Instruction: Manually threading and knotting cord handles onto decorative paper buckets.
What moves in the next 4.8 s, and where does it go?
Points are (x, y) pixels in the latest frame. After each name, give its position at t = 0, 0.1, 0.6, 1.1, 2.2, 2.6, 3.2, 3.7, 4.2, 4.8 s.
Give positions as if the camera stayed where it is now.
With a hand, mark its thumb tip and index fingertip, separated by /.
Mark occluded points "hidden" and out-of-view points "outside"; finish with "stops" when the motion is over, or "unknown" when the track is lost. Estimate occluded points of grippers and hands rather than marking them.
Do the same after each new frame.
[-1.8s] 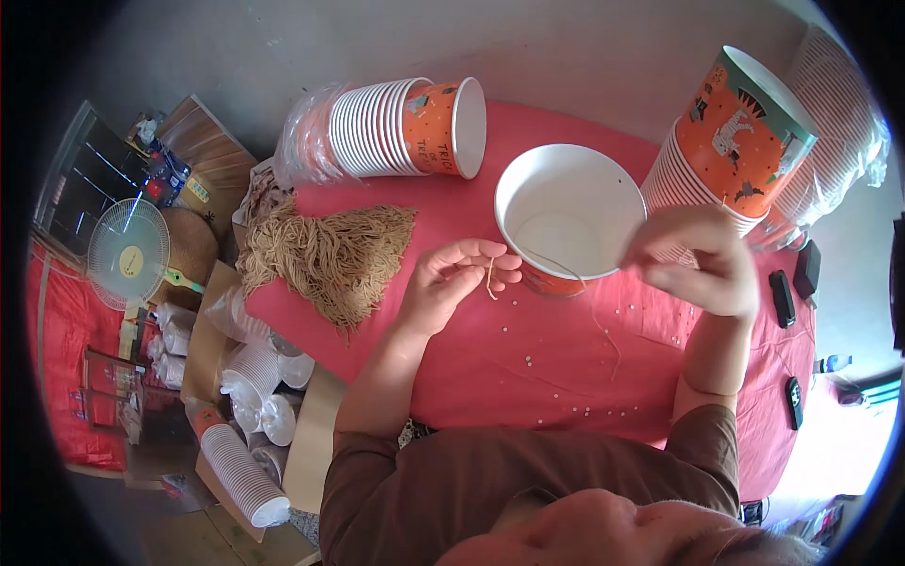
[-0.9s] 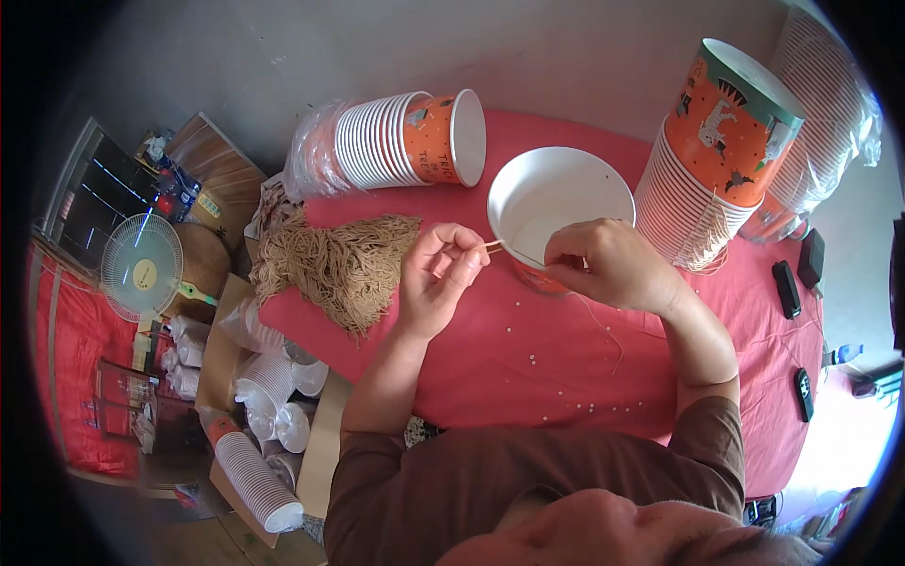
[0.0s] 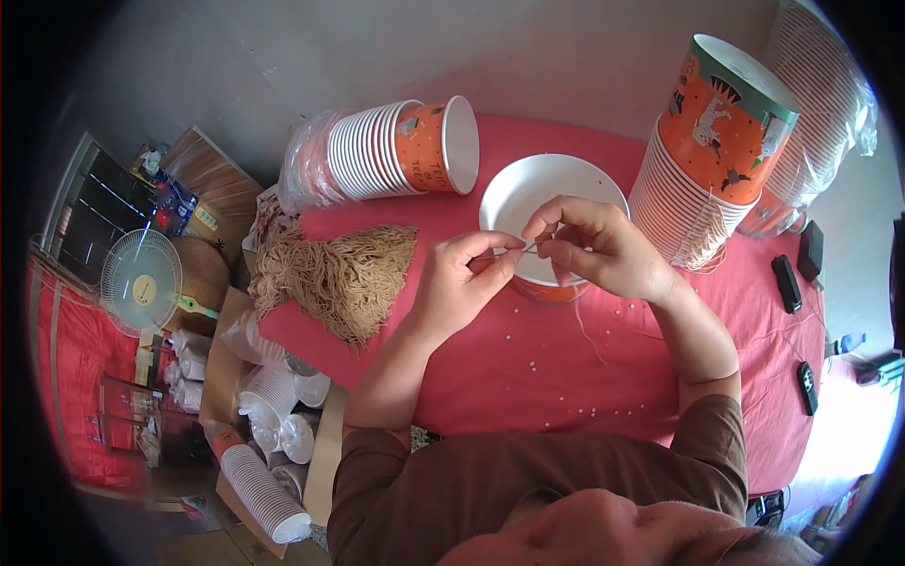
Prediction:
tan twine cord: (570, 276) (576, 276) (519, 241) (532, 274) (531, 290) (523, 293) (529, 292) (533, 282) (535, 279) (530, 256)
left hand: (515, 256)/(520, 243) (518, 261)/(521, 251) (494, 235)/(502, 237) (499, 240)/(508, 239) (514, 261)/(515, 254) (516, 261)/(510, 259) (512, 261)/(509, 255) (498, 257)/(500, 254) (497, 252)/(504, 248) (511, 259)/(508, 248)
right hand: (550, 253)/(530, 242) (550, 251)/(529, 242) (536, 256)/(531, 237) (538, 261)/(526, 239) (527, 260)/(533, 248) (526, 259)/(531, 251) (524, 264)/(536, 263) (523, 265)/(526, 250) (526, 264)/(525, 248) (536, 261)/(537, 246)

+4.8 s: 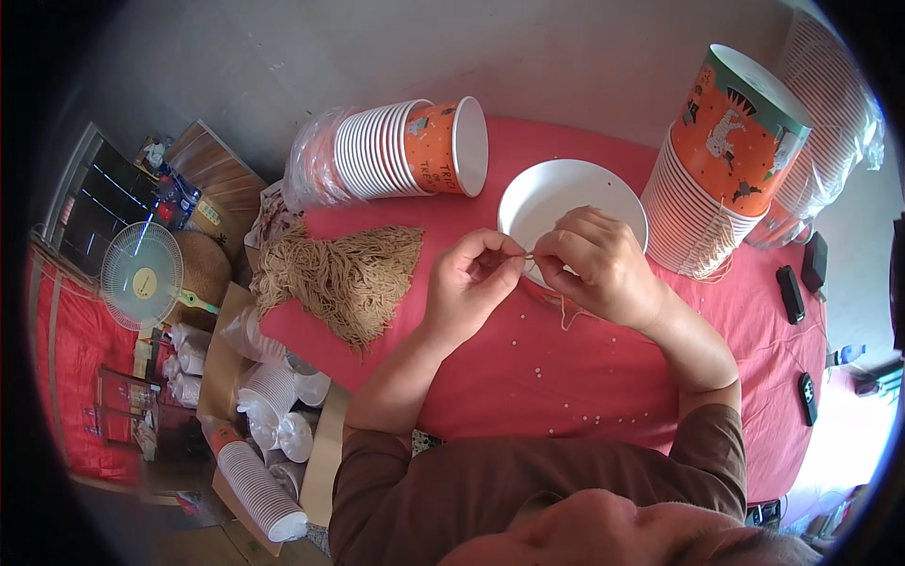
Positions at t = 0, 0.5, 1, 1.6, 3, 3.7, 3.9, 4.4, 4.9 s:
tan twine cord: (540, 262) (539, 260) (539, 259) (536, 282) (536, 265) (545, 259) (538, 272) (537, 283) (547, 264)
left hand: (520, 265)/(518, 253) (521, 265)/(521, 255) (521, 270)/(521, 259) (526, 279)/(523, 269) (522, 271)/(520, 262) (523, 267)/(522, 260) (526, 271)/(523, 260) (526, 285)/(522, 273) (521, 277)/(516, 269)
right hand: (546, 267)/(548, 252) (547, 268)/(549, 254) (555, 270)/(553, 257) (554, 292)/(544, 269) (556, 290)/(549, 269) (567, 272)/(566, 252) (563, 285)/(559, 266) (554, 297)/(548, 271) (579, 282)/(574, 258)

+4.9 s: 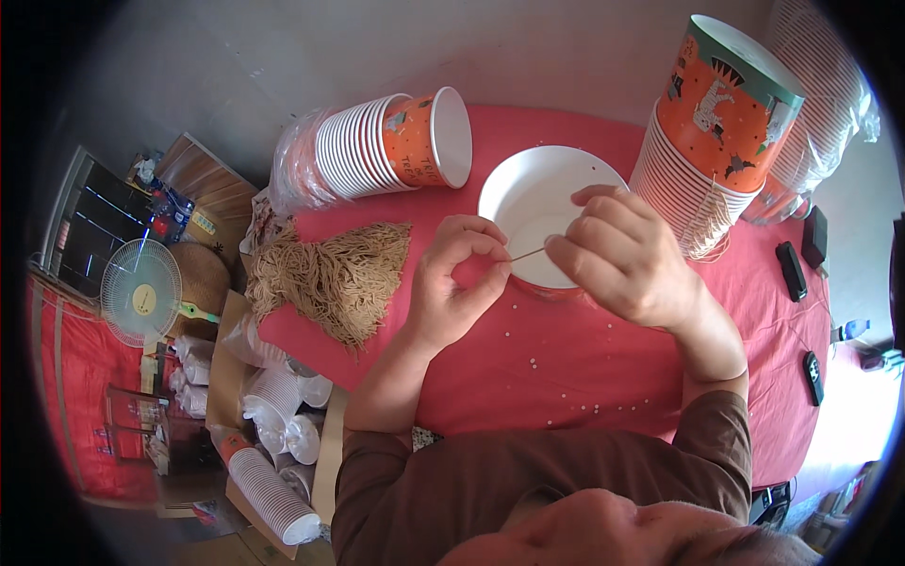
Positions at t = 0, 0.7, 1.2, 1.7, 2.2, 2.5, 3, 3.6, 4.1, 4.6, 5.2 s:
orange paper bucket: (552, 218) (566, 232) (570, 234) (568, 236) (570, 224) (562, 221) (565, 208) (529, 210) (532, 204) stops
tan twine cord: (532, 253) (573, 208) (572, 210) (579, 223) (587, 239) (568, 261) (567, 247) (554, 248) (664, 245) (538, 225) (554, 218)
left hand: (507, 268)/(501, 260) (507, 280)/(502, 274) (508, 279)/(512, 270) (512, 282)/(511, 271) (515, 261)/(514, 249) (506, 246)/(506, 235) (557, 301)/(580, 282) (438, 210)/(443, 184) (521, 266)/(518, 252) (498, 256)/(529, 249) (512, 271)/(522, 274)
right hand: (565, 270)/(556, 246) (624, 175)/(628, 163) (626, 171)/(632, 162) (636, 193)/(641, 178) (640, 255)/(637, 227) (615, 277)/(606, 271) (600, 250)/(602, 234) (636, 359)/(619, 340) (711, 258)/(702, 236) (588, 242)/(569, 223) (591, 204)/(581, 192)

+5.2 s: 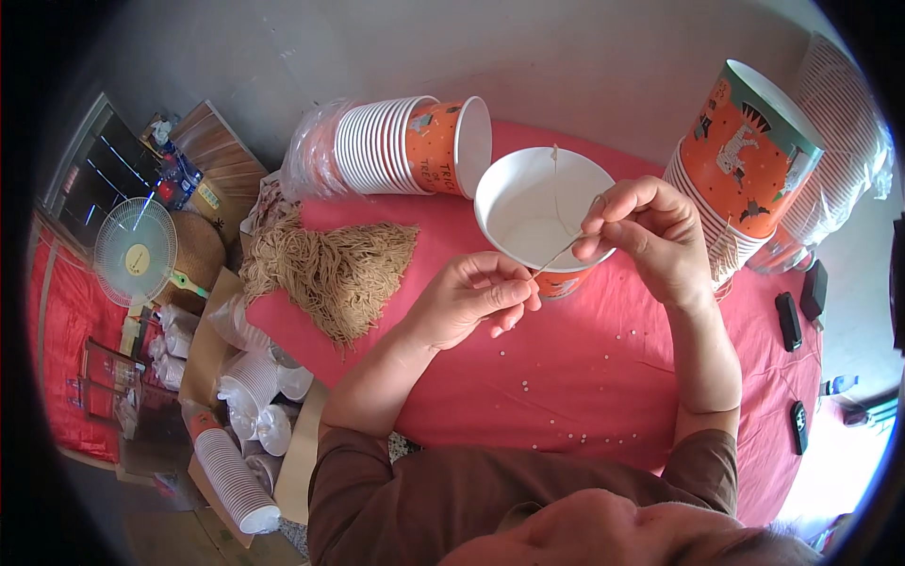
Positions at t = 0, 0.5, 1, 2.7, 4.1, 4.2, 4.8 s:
orange paper bucket: (547, 221) (547, 221) (547, 221) (550, 221) (595, 220) (590, 222) (586, 226)
tan twine cord: (573, 238) (558, 212) (562, 220) (552, 213) (631, 210) (618, 206) (603, 211)
left hand: (521, 287)/(530, 291) (529, 292)/(530, 285) (530, 294)/(532, 291) (522, 271)/(518, 253) (524, 287)/(536, 277) (526, 285)/(536, 272) (545, 293)/(540, 280)
right hand: (611, 228)/(605, 215) (581, 282)/(567, 242) (554, 300)/(550, 282) (577, 256)/(580, 244) (560, 293)/(569, 285) (560, 292)/(563, 284) (565, 280)/(560, 277)

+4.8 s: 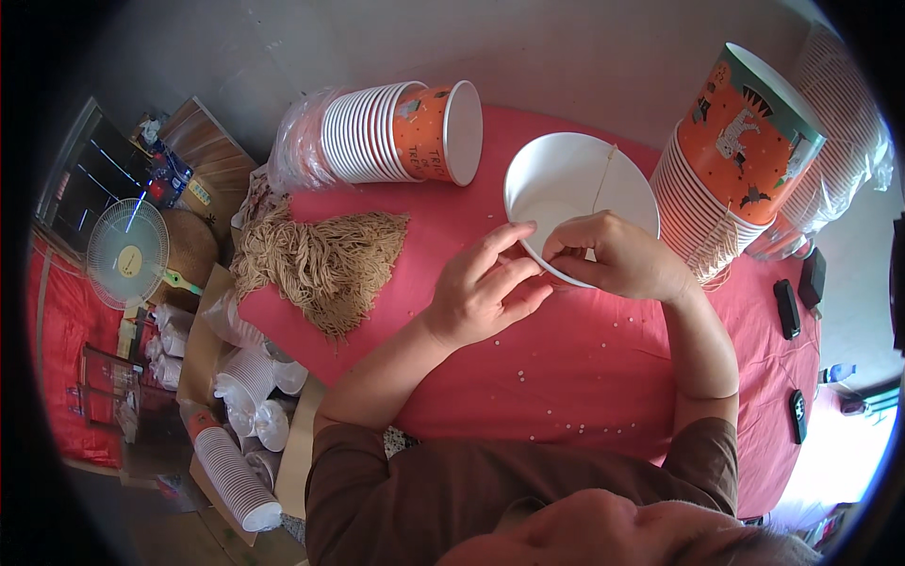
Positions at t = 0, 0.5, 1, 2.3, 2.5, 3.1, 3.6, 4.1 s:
tan twine cord: (597, 195) (564, 251) (562, 249) (561, 225) (549, 229) (572, 225) (579, 193) (579, 191)
left hand: (539, 281)/(533, 268) (467, 230)/(459, 223) (529, 237)/(527, 191) (546, 257)/(554, 254) (527, 241)/(537, 240) (535, 255)/(542, 250) stops
right hand: (559, 267)/(554, 264) (587, 245)/(580, 233) (579, 249)/(567, 224) (578, 225)/(572, 206) (572, 250)/(567, 233) (597, 232)/(601, 222) (561, 251)/(569, 246) (555, 254)/(561, 248)

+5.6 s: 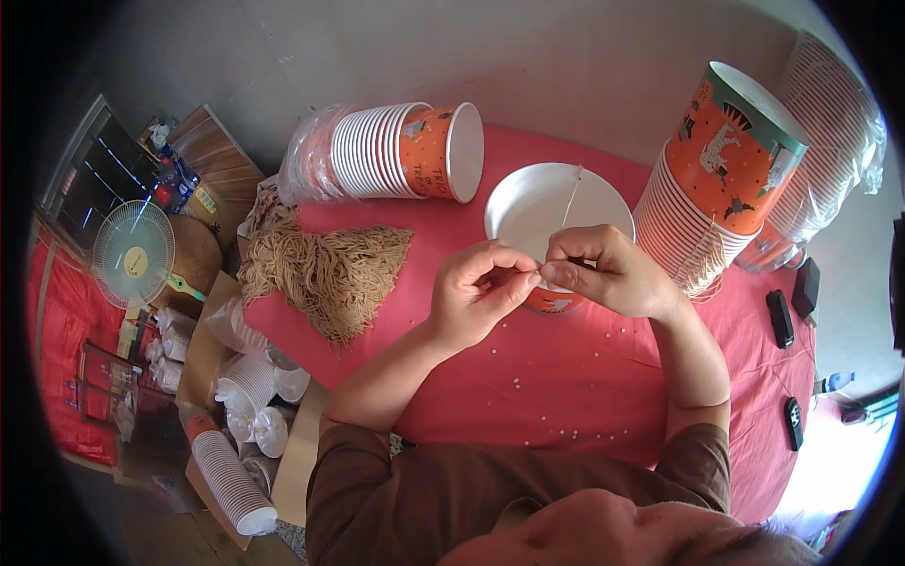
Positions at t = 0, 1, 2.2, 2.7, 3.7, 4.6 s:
tan twine cord: (566, 216) (562, 210) (546, 255) (558, 253) (577, 234) (601, 218)
left hand: (531, 279)/(529, 272) (506, 257)/(513, 257) (507, 250)/(504, 249) (515, 256)/(511, 248) (516, 282)/(510, 273) (515, 290)/(507, 269)
right hand: (543, 273)/(560, 286) (539, 273)/(535, 259) (562, 264)/(563, 251) (572, 266)/(574, 248) (618, 224)/(620, 212) (651, 189)/(652, 182)

